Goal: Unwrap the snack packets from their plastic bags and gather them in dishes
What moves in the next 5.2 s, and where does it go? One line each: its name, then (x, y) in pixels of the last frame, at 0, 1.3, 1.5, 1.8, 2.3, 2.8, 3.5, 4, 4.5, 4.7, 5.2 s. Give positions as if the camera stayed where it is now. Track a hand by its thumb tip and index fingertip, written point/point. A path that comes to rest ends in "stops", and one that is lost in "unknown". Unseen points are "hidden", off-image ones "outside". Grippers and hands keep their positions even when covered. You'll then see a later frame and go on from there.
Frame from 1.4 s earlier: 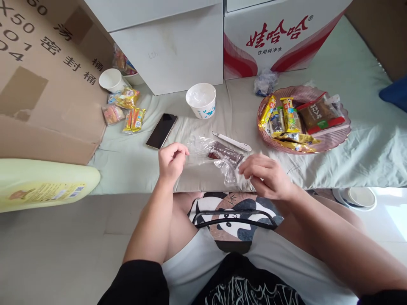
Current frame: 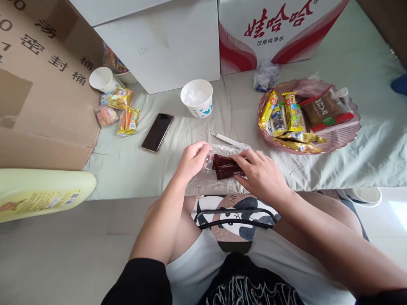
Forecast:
dark brown snack packets: (228, 167) (355, 98) (322, 114) stops
clear plastic wrap: (215, 165) (230, 166) (232, 166) (230, 165) (215, 171) (221, 169) (220, 174) (218, 162) (223, 150) (224, 151) (218, 155)
left hand: (209, 146)/(211, 153) (210, 141)/(210, 149) (215, 140)/(216, 148) (218, 142)/(217, 150) (202, 146)/(201, 154) (200, 159)/(200, 156) (187, 140)/(180, 139) (174, 134)/(171, 132) (191, 147)/(187, 137) (198, 146)/(194, 145) (164, 134)/(173, 147)
right hand: (237, 172)/(232, 159) (345, 122)/outside (319, 139)/(322, 116) (240, 171)/(241, 146) (234, 170)/(232, 158) (256, 149)/(257, 150) (249, 159)/(254, 155) (264, 144)/(272, 148) (268, 141)/(274, 143) (272, 139)/(274, 142) (292, 142)/(278, 152)

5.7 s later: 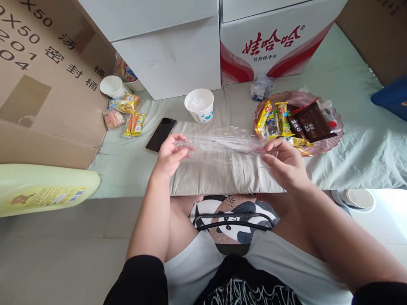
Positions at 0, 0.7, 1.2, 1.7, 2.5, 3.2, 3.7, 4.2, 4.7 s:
clear plastic wrap: (223, 147) (233, 180) (228, 158) (230, 155) (226, 171) (228, 152) (226, 160) (222, 149) (232, 155)
left hand: (191, 151)/(182, 141) (200, 159)/(206, 147) (197, 138)/(214, 139) (227, 162)/(225, 146) (209, 154)/(204, 157) (213, 152)/(210, 142) (200, 143)/(200, 152) (198, 144)/(190, 139) (233, 160)/(231, 153)
right hand: (260, 154)/(266, 153) (268, 142)/(256, 150) (230, 164)/(236, 166) (236, 156)/(242, 159) (241, 157)/(237, 148) (238, 155)/(240, 157) (252, 147)/(245, 158) (240, 154)/(246, 154) (230, 164)/(234, 163)

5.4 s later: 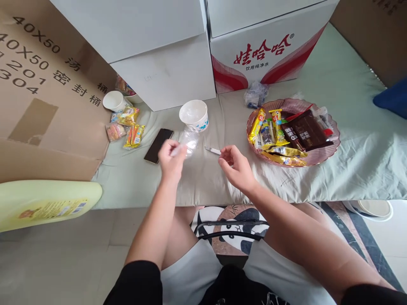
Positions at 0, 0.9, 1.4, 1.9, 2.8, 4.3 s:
clear plastic wrap: (187, 143) (196, 116) (193, 110) stops
blue snack packets: (256, 95) (256, 95) (256, 95) (256, 92) (223, 79) (214, 158)
clear plastic wrap: (256, 93) (256, 93) (256, 93) (256, 91) (220, 80) (216, 164)
left hand: (190, 144)/(181, 148) (198, 126)/(204, 122) (151, 114)/(140, 115) (244, 89)/(248, 76) (228, 81)/(223, 68) (211, 161)/(207, 151)
right hand: (218, 159)/(221, 154) (215, 160)/(213, 160) (210, 165)/(210, 166) (209, 164)/(207, 164) (208, 161)/(205, 158) (218, 164)/(219, 167)

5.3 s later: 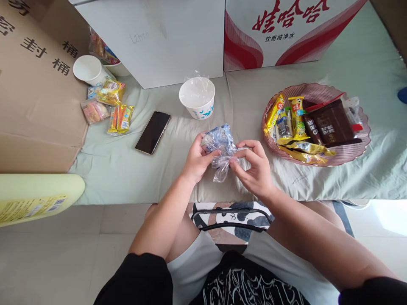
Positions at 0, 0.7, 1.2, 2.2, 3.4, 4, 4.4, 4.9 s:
blue snack packets: (219, 142) (228, 151) (203, 143) (173, 133) (219, 160) (216, 162) (216, 165) (212, 163)
clear plastic wrap: (220, 152) (225, 150) (201, 142) (171, 132) (212, 159) (207, 169) (211, 169) (206, 172)
white utility knife: hidden hidden (231, 146) (230, 147) (236, 139) stops
left hand: (224, 152)/(213, 135) (234, 167)/(226, 142) (204, 142)/(192, 138) (171, 130)/(163, 129) (186, 151)/(188, 140) (188, 151)/(192, 157) (205, 155)/(207, 160) (191, 149)/(194, 154)
right hand: (230, 160)/(231, 162) (230, 155)/(235, 146) (239, 154)/(234, 146) (238, 155)/(231, 152) (247, 163)/(239, 157) (234, 172)/(226, 173) (231, 169)/(219, 163) (227, 179)/(226, 180)

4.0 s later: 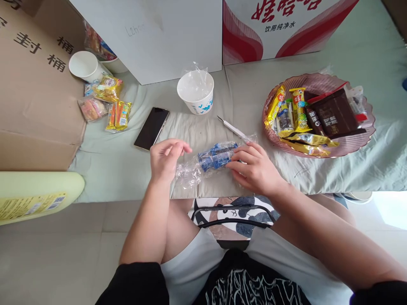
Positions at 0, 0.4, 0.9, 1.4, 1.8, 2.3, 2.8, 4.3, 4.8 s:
blue snack packets: (216, 156) (216, 160) (212, 157) (222, 161) (222, 160) (228, 151) (239, 148) (301, 114) (301, 114)
clear plastic wrap: (207, 163) (211, 164) (206, 166) (206, 160) (207, 158) (209, 159) (209, 156) (217, 147) (210, 157)
left hand: (187, 144)/(192, 152) (205, 150)/(207, 155) (190, 144)/(193, 150) (204, 140)/(202, 146) (203, 136)/(205, 141) (204, 137)/(203, 142) (197, 137)/(196, 140) (185, 139)/(190, 144) (180, 137)/(190, 141)
right hand: (234, 166)/(227, 167) (231, 164)/(219, 158) (228, 173)/(227, 175) (223, 165)/(228, 152) (215, 175)/(221, 144) (231, 163)/(226, 146) (243, 157)/(237, 141) (246, 150)/(237, 144) (249, 139)/(244, 139)

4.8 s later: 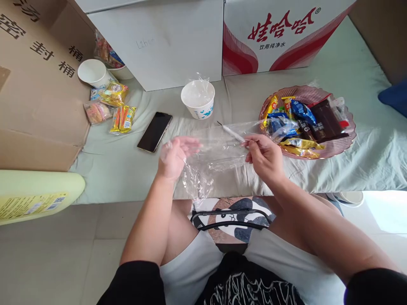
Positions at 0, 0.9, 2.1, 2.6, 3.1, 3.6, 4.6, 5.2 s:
clear plastic wrap: (211, 158) (221, 149) (228, 159) (231, 159) (238, 188) (223, 193) (225, 148) (223, 166)
left hand: (185, 139)/(192, 142) (185, 139)/(185, 141) (179, 131)/(176, 148) (191, 136)/(188, 132) (195, 143)/(193, 135) (191, 134)/(204, 132) (214, 154)/(212, 153) (218, 157)/(216, 147)
right hand: (247, 141)/(242, 142) (260, 144)/(259, 141) (298, 145)/(275, 160) (273, 150)/(289, 142) (291, 153)/(262, 158) (216, 181)/(224, 181) (235, 157)/(233, 153) (231, 159)/(238, 139)

